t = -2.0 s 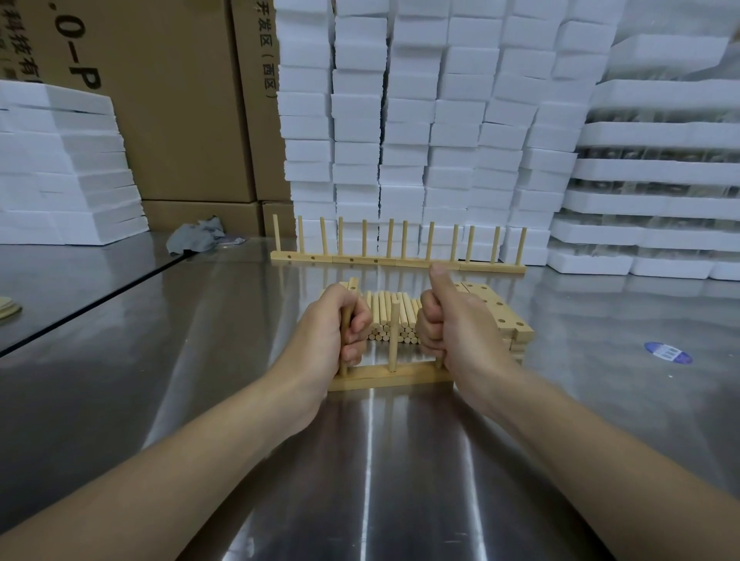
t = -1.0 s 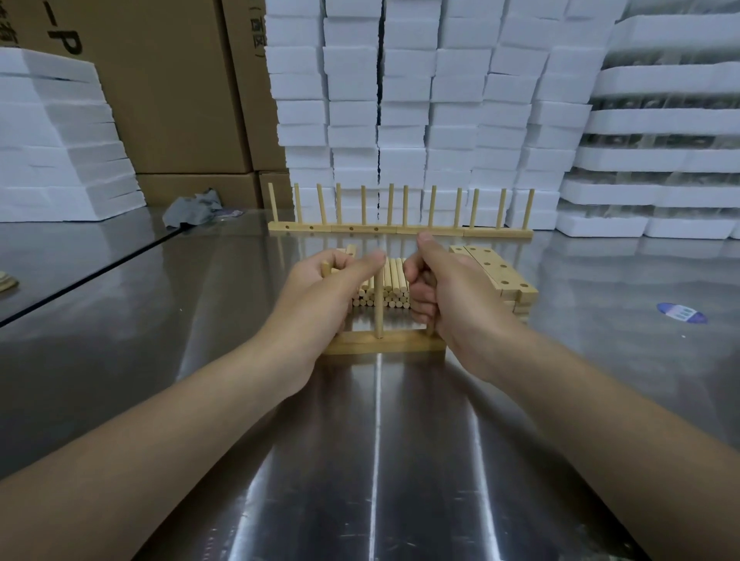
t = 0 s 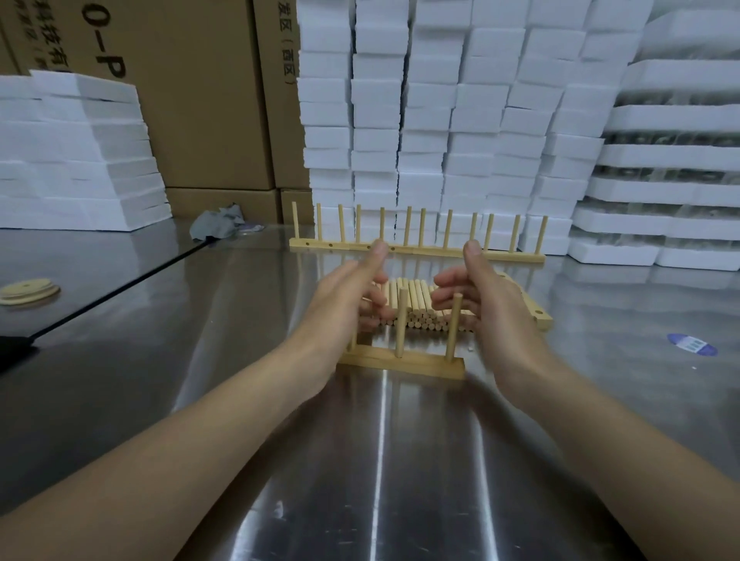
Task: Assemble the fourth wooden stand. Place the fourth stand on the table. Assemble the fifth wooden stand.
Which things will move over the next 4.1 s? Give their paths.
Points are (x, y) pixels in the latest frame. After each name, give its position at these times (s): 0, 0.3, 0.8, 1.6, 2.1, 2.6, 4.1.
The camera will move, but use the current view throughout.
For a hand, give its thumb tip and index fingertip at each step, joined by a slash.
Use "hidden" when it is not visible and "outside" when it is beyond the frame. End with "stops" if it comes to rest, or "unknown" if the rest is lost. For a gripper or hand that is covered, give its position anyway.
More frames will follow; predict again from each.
wooden stand with three pegs: (399, 352) (401, 350) (400, 332) (303, 252) (318, 244) (322, 243) (327, 244)
left hand: (384, 240)/(391, 283) (388, 324)/(383, 290) (362, 346)/(359, 336) (279, 254)/(282, 256) (296, 246)/(285, 237) (302, 246)/(289, 235) (381, 292)/(371, 262)
right hand: (472, 240)/(431, 283) (421, 315)/(434, 306) (442, 357)/(451, 346) (376, 340)/(381, 329) unknown

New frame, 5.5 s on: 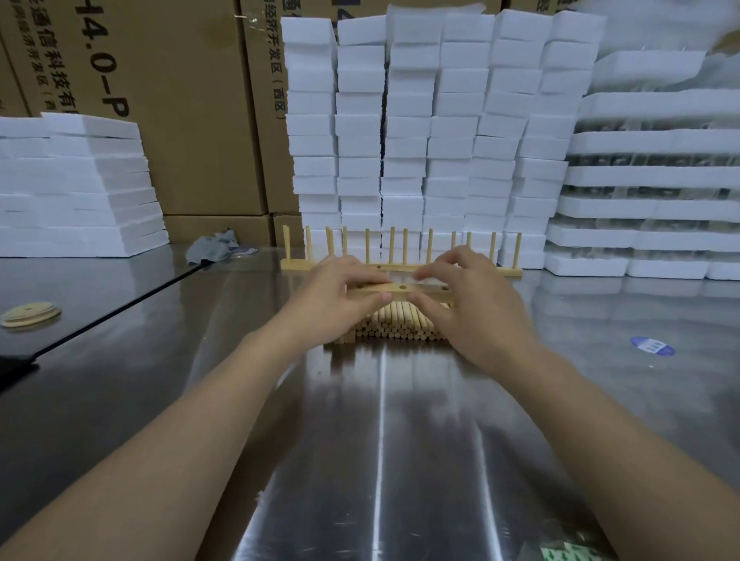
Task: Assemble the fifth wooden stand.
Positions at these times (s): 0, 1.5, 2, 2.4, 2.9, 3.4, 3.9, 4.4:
wooden base bar with holes: (400, 290) (408, 359) stops
wooden dowel: hidden hidden (374, 314) (368, 274) (397, 278) (383, 284) (392, 282) (396, 282)
left hand: (392, 291)/(396, 282) (388, 328)/(385, 294) (384, 330)/(381, 306) (374, 275)/(374, 269) (364, 252)/(384, 255) (354, 250)/(376, 255) (377, 247)/(376, 248) (389, 260)/(389, 251)
right hand: (408, 291)/(414, 267) (413, 313)/(409, 298) (415, 311)/(412, 296) (418, 309)/(413, 296) (409, 293)/(411, 289) (408, 312)/(407, 304) (389, 306)/(397, 312) (394, 310)/(400, 332)

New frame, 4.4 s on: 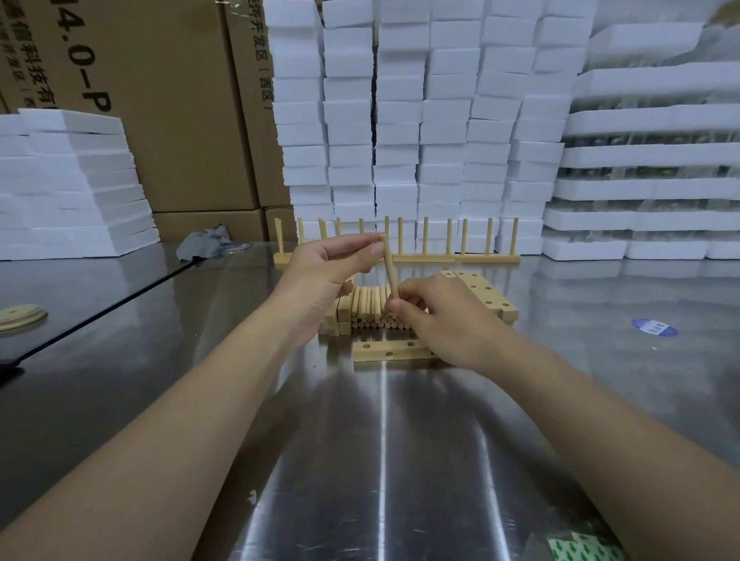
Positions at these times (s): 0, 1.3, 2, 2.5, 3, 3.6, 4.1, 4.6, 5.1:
wooden dowel: (391, 271) (388, 288) (384, 288) (390, 295) (367, 316) (370, 314) stops
left hand: (382, 247)/(383, 238) (392, 258)/(394, 258) (386, 250)/(382, 256) (386, 310)/(382, 304) (369, 322)/(368, 315) (372, 325)/(374, 315) (371, 320)/(370, 314) (373, 320)/(373, 312) (375, 322)/(376, 314)
right hand: (390, 299)/(396, 322) (395, 315)/(371, 327) (375, 304)/(379, 334) (399, 267)/(393, 278) (370, 283)/(366, 300) (360, 289)/(356, 300) (416, 220)/(350, 292) (393, 253)/(358, 296) (372, 295)/(363, 303)

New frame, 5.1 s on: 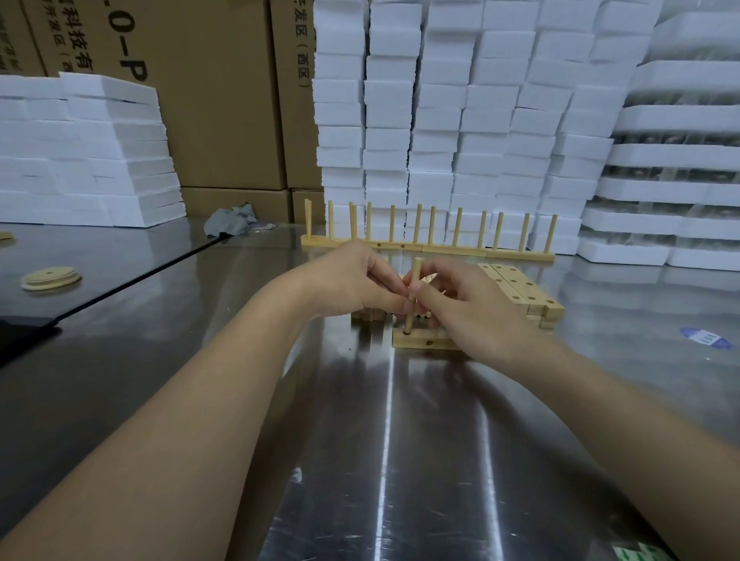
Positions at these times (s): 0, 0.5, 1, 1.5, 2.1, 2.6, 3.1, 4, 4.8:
wooden dowel: hidden hidden hidden hidden hidden (392, 289) (439, 223) (439, 220) (446, 285)
left hand: (416, 308)/(418, 300) (413, 312)/(413, 306) (408, 244)/(401, 265) (416, 265)/(400, 284) (400, 245)/(408, 243) (402, 299)/(405, 287) (396, 218)/(398, 208) (409, 204)/(418, 198) (439, 232)/(442, 251)
right hand: (415, 280)/(406, 288) (408, 286)/(410, 299) (404, 293)/(403, 303) (406, 300)/(410, 319) (461, 292)/(448, 286) (447, 299)/(435, 299) (448, 254)/(464, 219) (449, 250)/(447, 253) (436, 281)/(429, 275)

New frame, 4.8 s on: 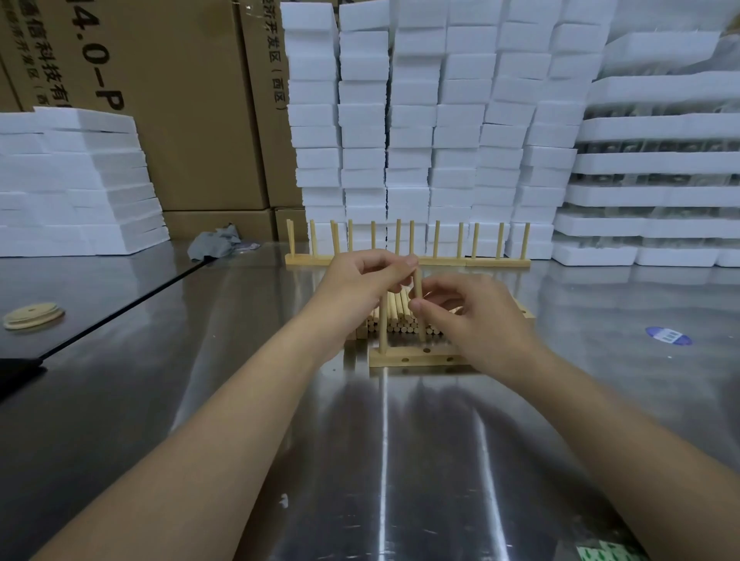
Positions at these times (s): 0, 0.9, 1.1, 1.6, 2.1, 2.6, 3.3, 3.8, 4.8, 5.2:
wooden base bar with holes: (424, 356) (424, 356) (424, 356) (424, 356) (424, 356) (424, 356) (424, 356) (424, 356) (412, 350) (411, 350)
wooden dowel: (420, 305) (427, 319) (427, 319) (430, 319) (430, 319) (430, 319) (430, 319) (430, 319) (413, 318) (410, 318)
wooden dowel: hidden hidden hidden hidden hidden (374, 310) (421, 249) (462, 269) (457, 314) (455, 316)
left hand: (411, 255)/(416, 272) (427, 280)/(428, 282) (429, 279)/(425, 280) (366, 274)/(378, 265) (391, 329)/(390, 306) (376, 318)/(382, 316) (389, 234)/(387, 227) (435, 286)/(434, 280) (419, 294)/(422, 285) (416, 293)/(420, 285)
right hand: (412, 300)/(405, 295) (420, 322)/(422, 319) (420, 322)/(427, 320) (456, 299)/(439, 300) (461, 303)/(443, 303) (458, 298)/(446, 303) (459, 246)/(447, 248) (490, 233)/(476, 237) (459, 273)/(447, 280) (454, 276)/(443, 287)

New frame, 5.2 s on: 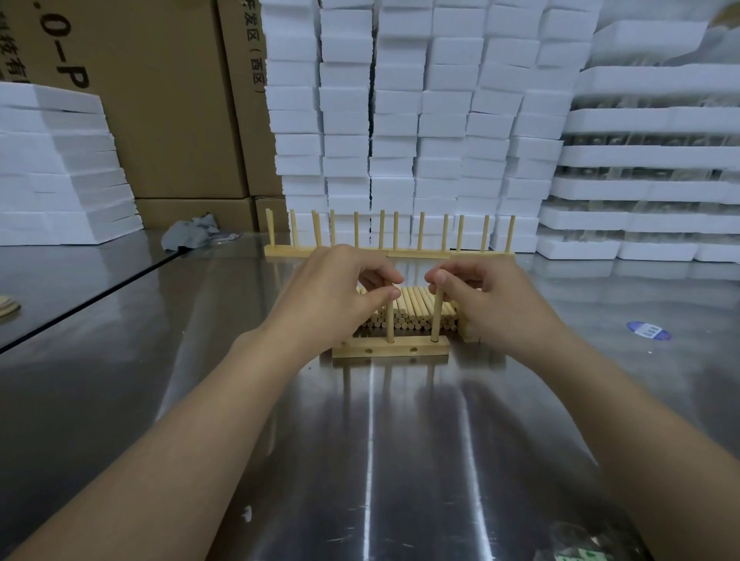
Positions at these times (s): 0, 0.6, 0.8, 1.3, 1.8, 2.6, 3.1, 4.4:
wooden dowel: hidden hidden hidden hidden hidden (352, 332) (351, 333) (357, 314)
wooden dowel: (437, 311) (439, 307) (440, 307) (449, 299) (445, 301) (442, 311) (446, 311) (445, 319)
left hand: (396, 288)/(401, 280) (395, 287)/(399, 280) (400, 289)/(401, 278) (398, 288)/(400, 276) (400, 290)/(403, 280) (406, 290)/(407, 285) (407, 289)/(407, 285) (356, 278)/(373, 287)
right hand: (436, 270)/(424, 281) (429, 308)/(434, 314) (424, 308)/(445, 313) (430, 301)/(440, 287) (438, 305)/(442, 304) (429, 303)/(439, 309) (435, 295)/(453, 313) (443, 280)/(457, 297)

